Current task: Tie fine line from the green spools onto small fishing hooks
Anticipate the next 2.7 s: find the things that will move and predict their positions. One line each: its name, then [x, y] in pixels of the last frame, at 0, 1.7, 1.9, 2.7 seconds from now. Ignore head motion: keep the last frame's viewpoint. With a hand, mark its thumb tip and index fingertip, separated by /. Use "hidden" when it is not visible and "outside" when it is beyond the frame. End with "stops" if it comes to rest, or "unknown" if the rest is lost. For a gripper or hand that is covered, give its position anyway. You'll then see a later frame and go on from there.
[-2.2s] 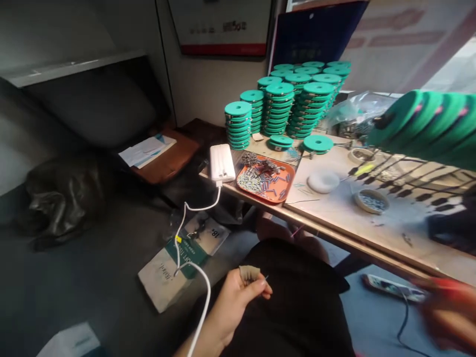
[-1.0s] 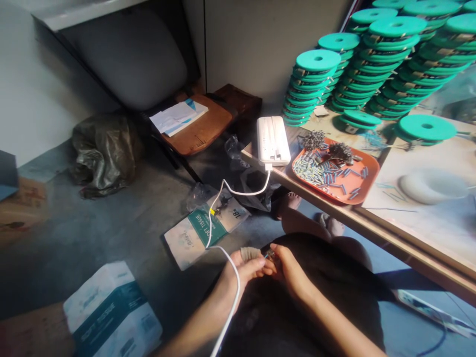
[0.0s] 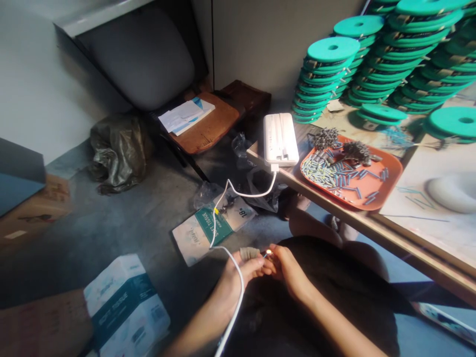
red-topped cigarette lighter: [271, 259] [287, 270] [296, 261] [302, 253]
right hand: [267, 244]/[274, 268] [270, 268]/[265, 260] [273, 263]/[269, 253] [279, 250]/[276, 254]

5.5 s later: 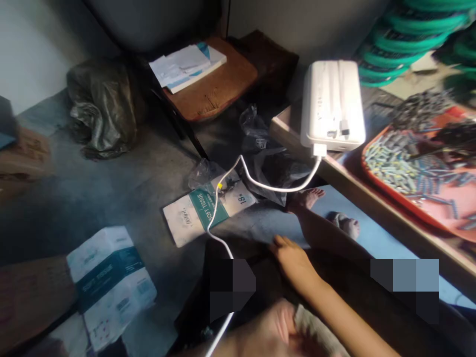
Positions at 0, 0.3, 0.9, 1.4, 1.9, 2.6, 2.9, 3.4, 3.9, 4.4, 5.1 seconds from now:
right hand: [275, 246]/[265, 250] [383, 332]/[348, 310] unknown

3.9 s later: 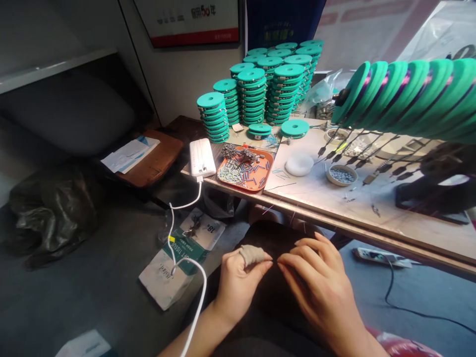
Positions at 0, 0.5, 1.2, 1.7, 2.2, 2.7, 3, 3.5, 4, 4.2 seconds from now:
fine fishing line with small blue sleeve: [274, 261] [273, 260] [272, 261] [272, 261] [281, 246] [288, 237] [291, 235] stops
left hand: [271, 262]/[272, 262] [269, 261]/[272, 263] [267, 260]/[273, 268] [266, 260]/[275, 264] [273, 248]/[280, 248] [283, 238]/[288, 239] [288, 237]/[290, 232] [285, 237]/[287, 237] [286, 238]/[291, 238] [288, 237]/[292, 237]
right hand: [287, 264]/[278, 264] [285, 260]/[275, 261] [283, 260]/[274, 264] [284, 259]/[274, 262] [293, 244]/[284, 245] [300, 236]/[290, 243] [303, 233]/[293, 238] [302, 235]/[293, 239] [301, 236]/[295, 243] [299, 237]/[296, 242]

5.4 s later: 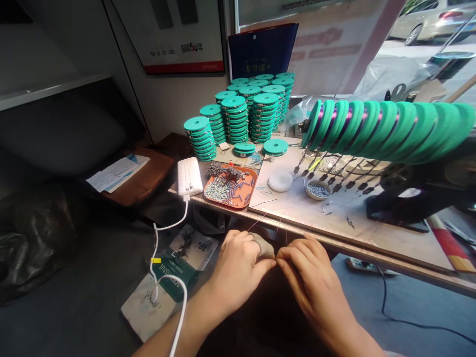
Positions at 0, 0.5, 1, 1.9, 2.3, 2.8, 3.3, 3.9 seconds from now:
fine fishing line with small blue sleeve: [276, 260] [276, 260] [275, 260] [292, 240] [299, 240] [304, 246] [304, 247] [308, 248]
left hand: [276, 264]/[274, 263] [275, 262]/[277, 264] [274, 262]/[276, 263] [290, 248]/[284, 239] [303, 239]/[296, 237] [301, 244]/[302, 244] [302, 245]/[301, 244] [308, 249]/[307, 250]
right hand: [282, 259]/[278, 267] [282, 261]/[279, 267] [281, 260]/[277, 268] [303, 245]/[300, 248] [295, 248]/[291, 248] [328, 209]/[323, 212] [332, 209]/[327, 218] [314, 247]/[310, 254]

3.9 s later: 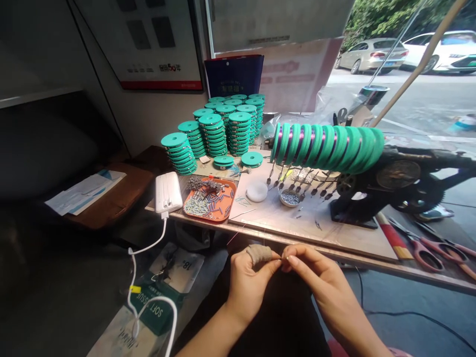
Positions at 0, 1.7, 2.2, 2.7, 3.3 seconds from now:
fine fishing line with small blue sleeve: [283, 259] [279, 262] [277, 287] [267, 279] [268, 279]
left hand: [283, 259]/[283, 261] [279, 259]/[276, 259] [288, 289]/[279, 274] [266, 293]/[257, 255] [270, 287]/[271, 287]
right hand: [286, 258]/[285, 264] [304, 220]/[301, 223] unknown

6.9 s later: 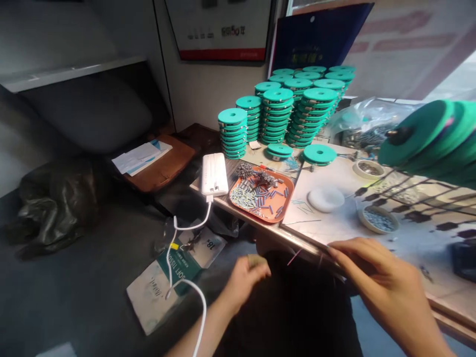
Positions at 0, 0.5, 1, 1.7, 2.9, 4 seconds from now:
fine fishing line with small blue sleeve: [324, 248] [319, 239] [321, 237] [319, 239] [315, 259] [319, 237]
left hand: [265, 260]/[271, 269] [298, 268]/[306, 240] [300, 266]/[306, 241] [264, 208]/[268, 212] [302, 255]/[297, 238] [293, 260]/[305, 234]
right hand: [332, 253]/[329, 254] [331, 242]/[324, 244] [332, 240]/[325, 243] [328, 245]/[324, 249] [325, 267]/[322, 271] [328, 236]/[323, 245]

